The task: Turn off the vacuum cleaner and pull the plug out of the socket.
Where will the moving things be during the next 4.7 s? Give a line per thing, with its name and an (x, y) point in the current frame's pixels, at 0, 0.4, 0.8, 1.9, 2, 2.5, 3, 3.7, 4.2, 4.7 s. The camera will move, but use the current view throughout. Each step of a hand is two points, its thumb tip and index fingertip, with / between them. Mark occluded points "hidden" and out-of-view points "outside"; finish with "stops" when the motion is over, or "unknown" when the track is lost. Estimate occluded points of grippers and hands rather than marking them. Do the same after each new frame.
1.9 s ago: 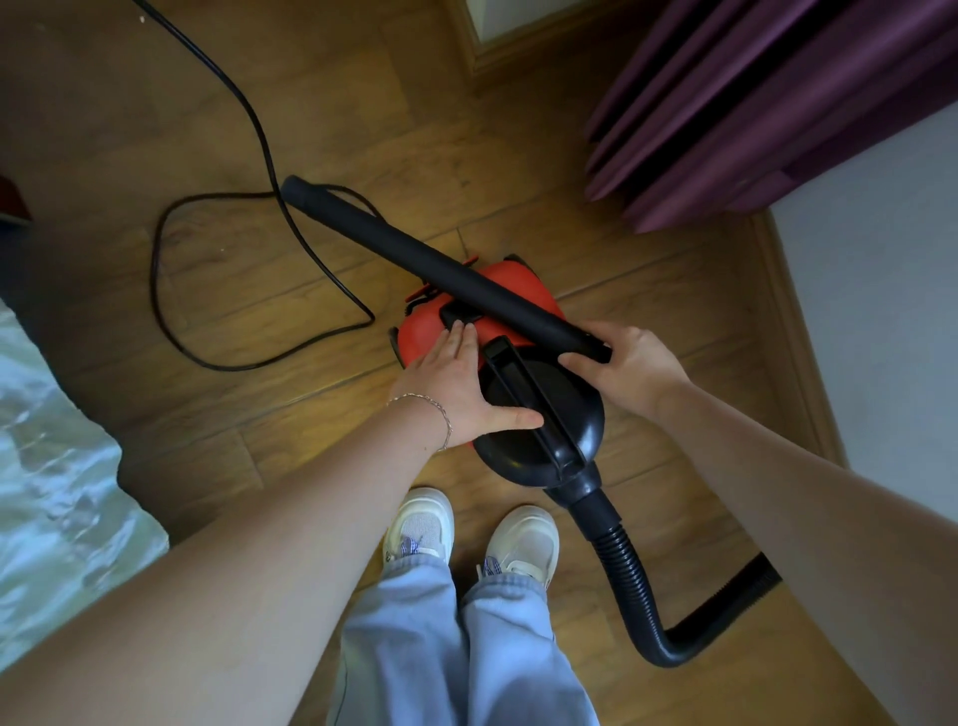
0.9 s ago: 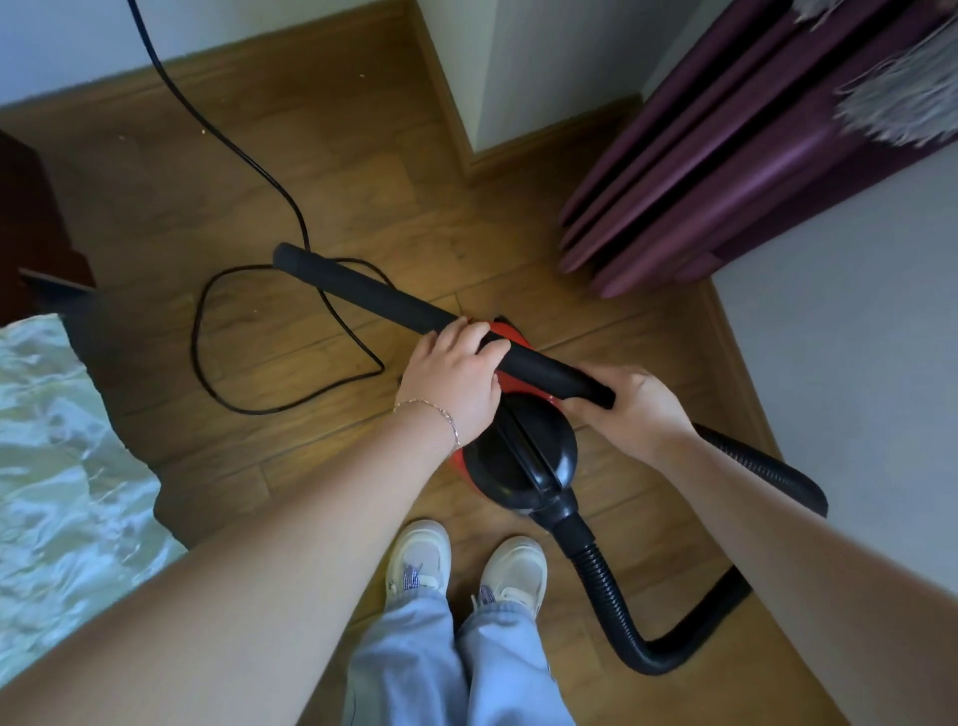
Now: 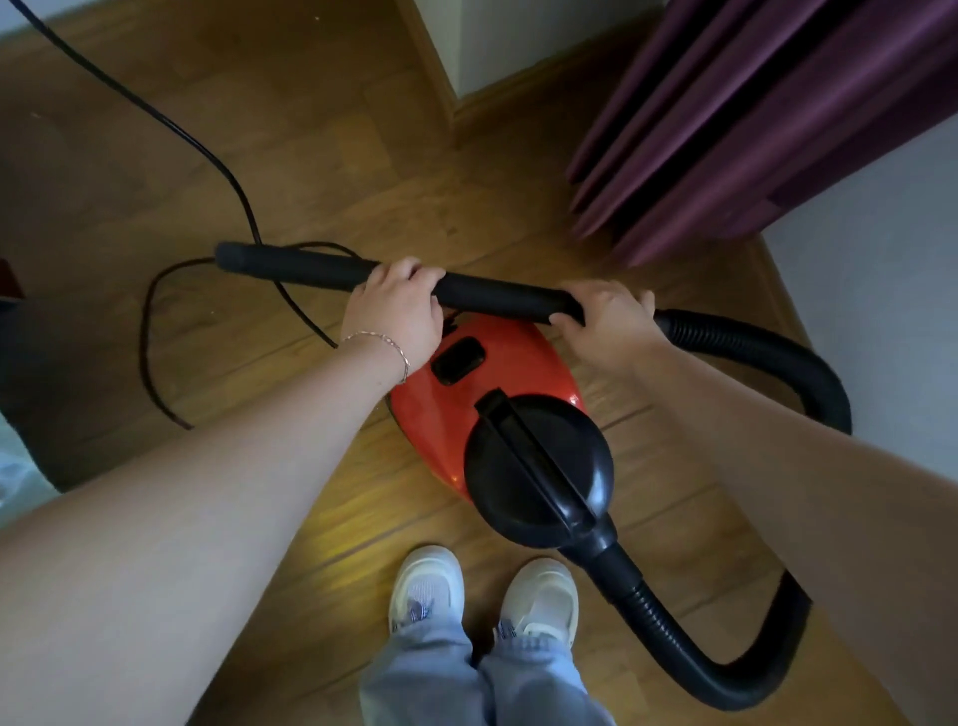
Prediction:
black vacuum wand with hose: (434, 287) (436, 270) (460, 278) stops
black power cord with plug: (251, 232) (251, 232) (251, 232) (251, 232) (251, 232) (251, 232) outside outside outside outside
left hand: (432, 291)/(440, 264) (454, 274)/(451, 253) (416, 318)/(409, 278) unknown
right hand: (554, 309)/(555, 290) (539, 289)/(540, 277) (563, 336)/(567, 299) unknown

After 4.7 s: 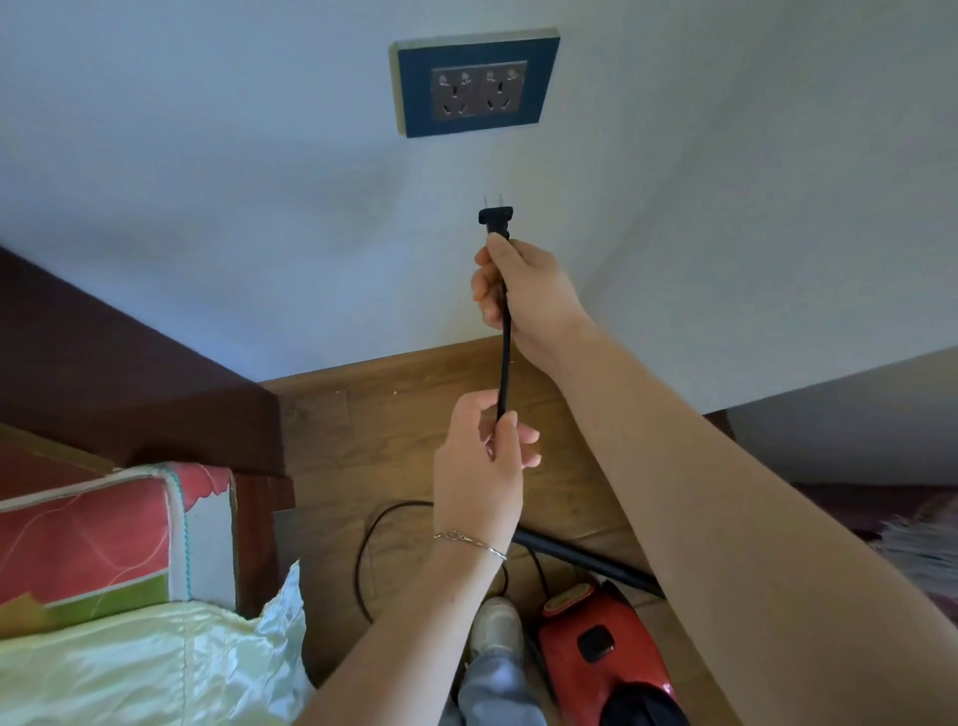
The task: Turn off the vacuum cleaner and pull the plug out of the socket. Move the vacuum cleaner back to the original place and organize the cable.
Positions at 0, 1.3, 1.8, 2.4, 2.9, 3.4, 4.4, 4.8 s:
red and black vacuum cleaner: (606, 662) (606, 662) (606, 662) (606, 662) (606, 662) (606, 662) (606, 662) (589, 675)
black vacuum wand with hose: (584, 558) (584, 558) (584, 558) (584, 558) (584, 558) (584, 558) (584, 558) (612, 570)
black power cord with plug: (506, 352) outside (593, 714) (588, 671) (579, 685) (570, 682) (561, 670) (542, 658)
left hand: (507, 408)/(516, 396) outside outside (663, 724)/(654, 708) (645, 708)/(640, 704) (646, 724)/(649, 702) (663, 688)/(649, 693) (615, 581)/(610, 566)
right hand: (495, 239)/(478, 263) outside outside outside outside outside outside outside

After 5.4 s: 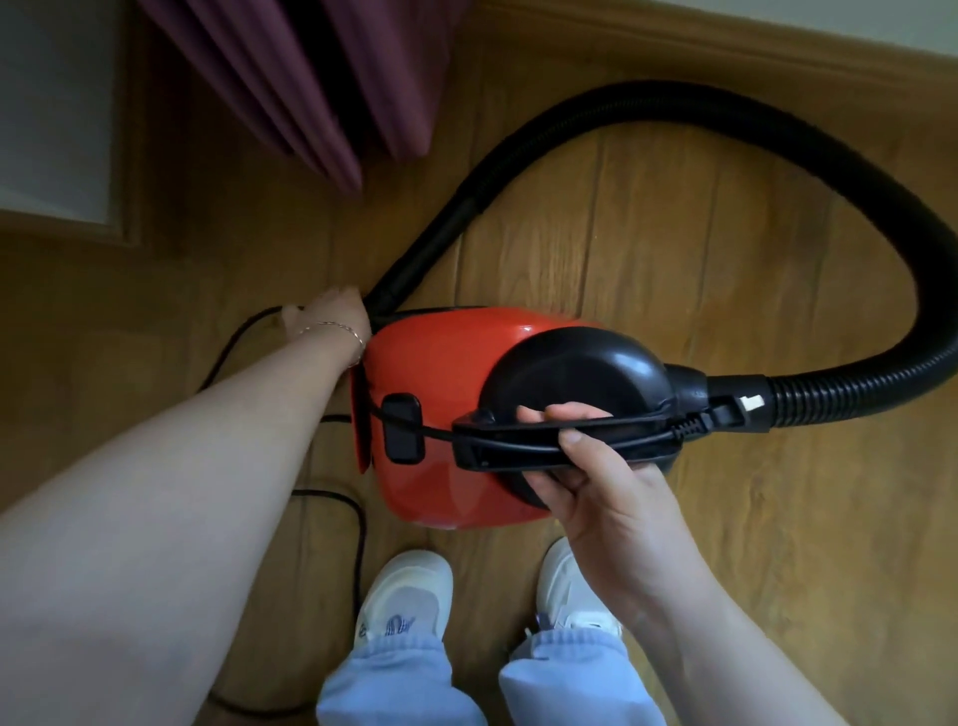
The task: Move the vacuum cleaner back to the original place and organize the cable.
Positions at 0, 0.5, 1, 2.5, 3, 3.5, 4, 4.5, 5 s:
red and black vacuum cleaner: (509, 416) (504, 418) (562, 480) hidden hidden hidden hidden hidden hidden
black vacuum wand with hose: (374, 307) (333, 295) (331, 413) hidden hidden hidden hidden hidden hidden
black power cord with plug: (486, 440) (468, 464) (525, 529) hidden hidden hidden hidden hidden hidden
left hand: (352, 327)/(353, 310) (343, 311)/(314, 300) (431, 358)/(409, 301) unknown
right hand: (565, 439)/(549, 414) (552, 422)/(554, 400) (651, 431)/(609, 424) unknown

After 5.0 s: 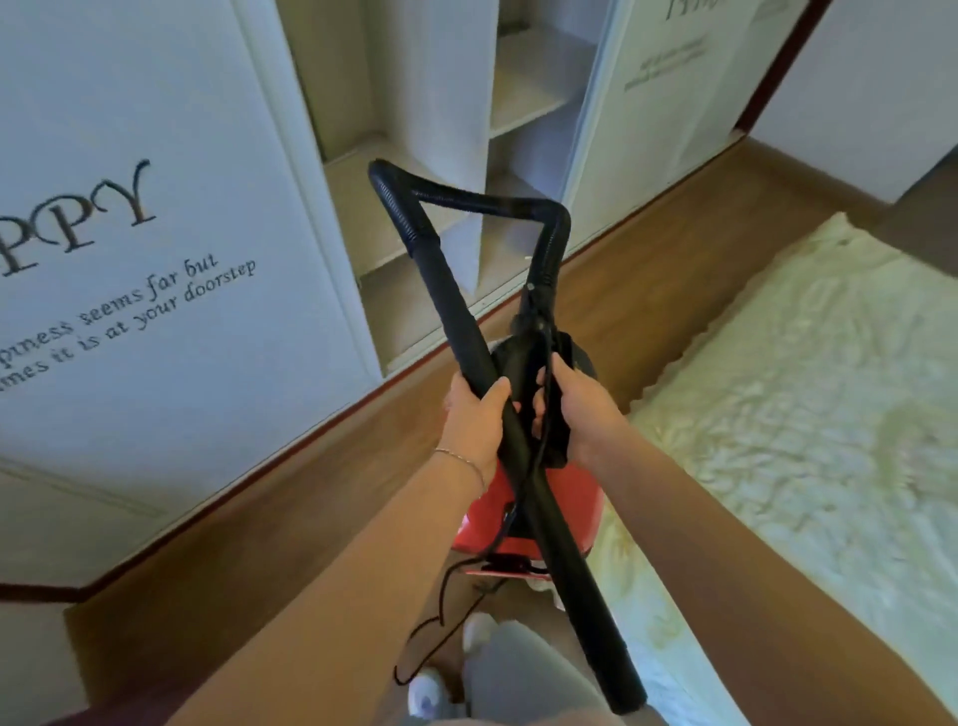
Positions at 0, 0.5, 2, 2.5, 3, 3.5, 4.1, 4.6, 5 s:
red and black vacuum cleaner: (531, 464) (590, 313) (805, 103) (858, 65) (904, 53) outside outside outside outside
black vacuum wand with hose: (519, 464) (574, 318) (790, 110) (848, 75) (893, 60) (957, 44) outside outside outside
black power cord with plug: (545, 434) (599, 297) (815, 94) (869, 58) (917, 46) outside outside outside outside
left hand: (506, 383)/(495, 366) (581, 258)/(572, 257) (814, 75)/(812, 73) (871, 43)/(868, 42) (920, 30)/(915, 35) outside outside outside outside
right hand: (552, 355)/(539, 385) (624, 247)/(607, 260) (846, 68)/(832, 69) (904, 38)/(889, 36) (946, 30)/(933, 28) outside outside outside outside

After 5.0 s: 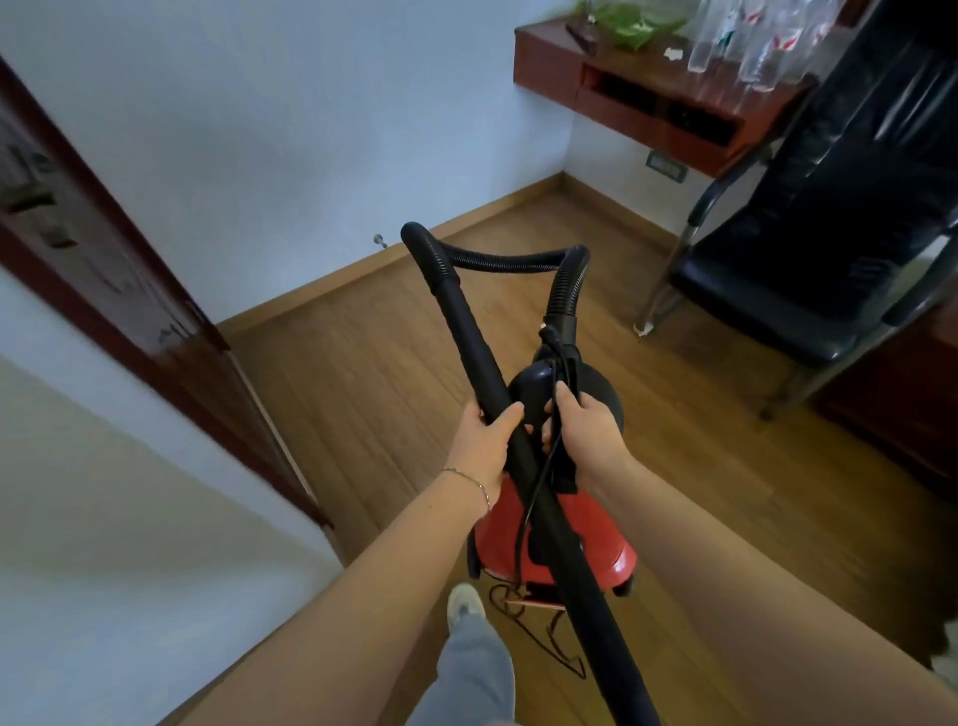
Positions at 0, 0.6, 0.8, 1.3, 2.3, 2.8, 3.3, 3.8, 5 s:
red and black vacuum cleaner: (554, 491) (512, 290) (501, 249) (463, 198) (398, 198) (393, 227) (393, 257) stops
black vacuum wand with hose: (534, 491) (498, 248) (487, 204) (452, 153) (384, 142) (382, 186) (384, 218) (387, 228) (379, 238)
black power cord with plug: (546, 464) (507, 244) (498, 210) (454, 162) (403, 175) (399, 207) (399, 236) (399, 243) (387, 265)
left hand: (522, 406)/(514, 393) (485, 222)/(479, 221) (473, 188)/(465, 190) (435, 144)/(431, 147) (390, 158)/(390, 153) (385, 198)/(388, 192) (388, 227)/(392, 224) (391, 237)/(395, 229) (379, 234)/(381, 240)
right hand: (558, 385)/(546, 411) (509, 212)/(503, 226) (498, 183)/(491, 196) (457, 139)/(451, 147) (405, 166)/(397, 170) (403, 199)/(395, 203) (397, 232)/(397, 235) (400, 238)/(401, 237) (388, 241)/(390, 251)

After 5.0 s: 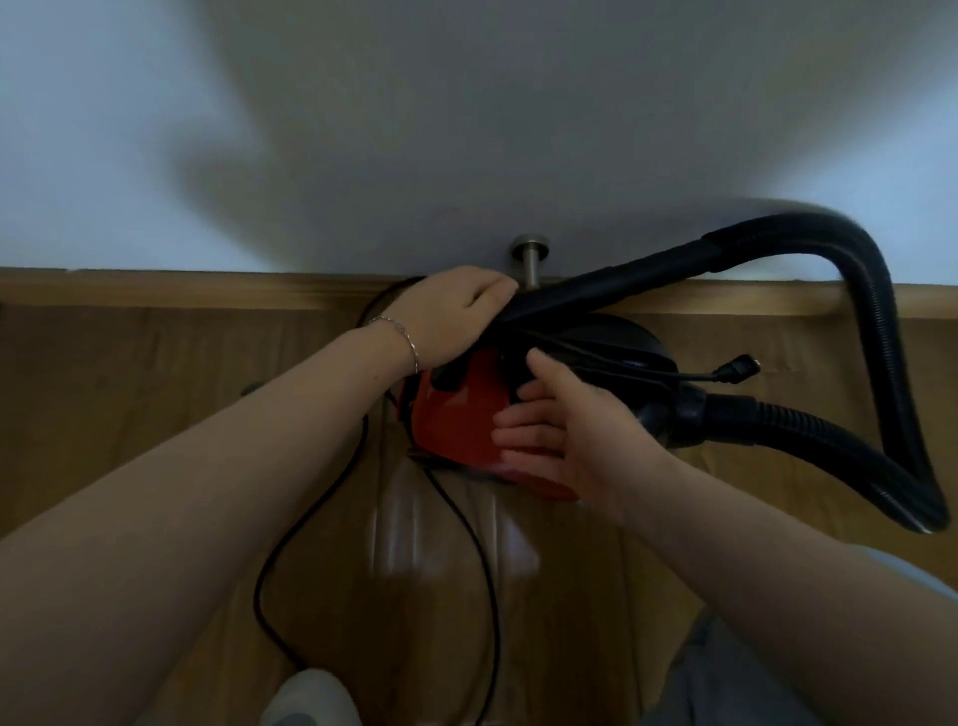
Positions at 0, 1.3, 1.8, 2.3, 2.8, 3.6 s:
black power cord with plug: (434, 479) (431, 546) (403, 414) (552, 272) (568, 200) (533, 263)
left hand: (512, 278)/(517, 288) (432, 538)/(426, 519) (400, 396)/(385, 396) (480, 273)/(469, 280) (469, 259)/(482, 222) (467, 281)/(481, 270)
right hand: (521, 355)/(505, 392) (440, 546)/(430, 564) (411, 453)/(405, 419) (645, 324)/(617, 318) (637, 201)/(615, 174) (581, 246)/(565, 217)

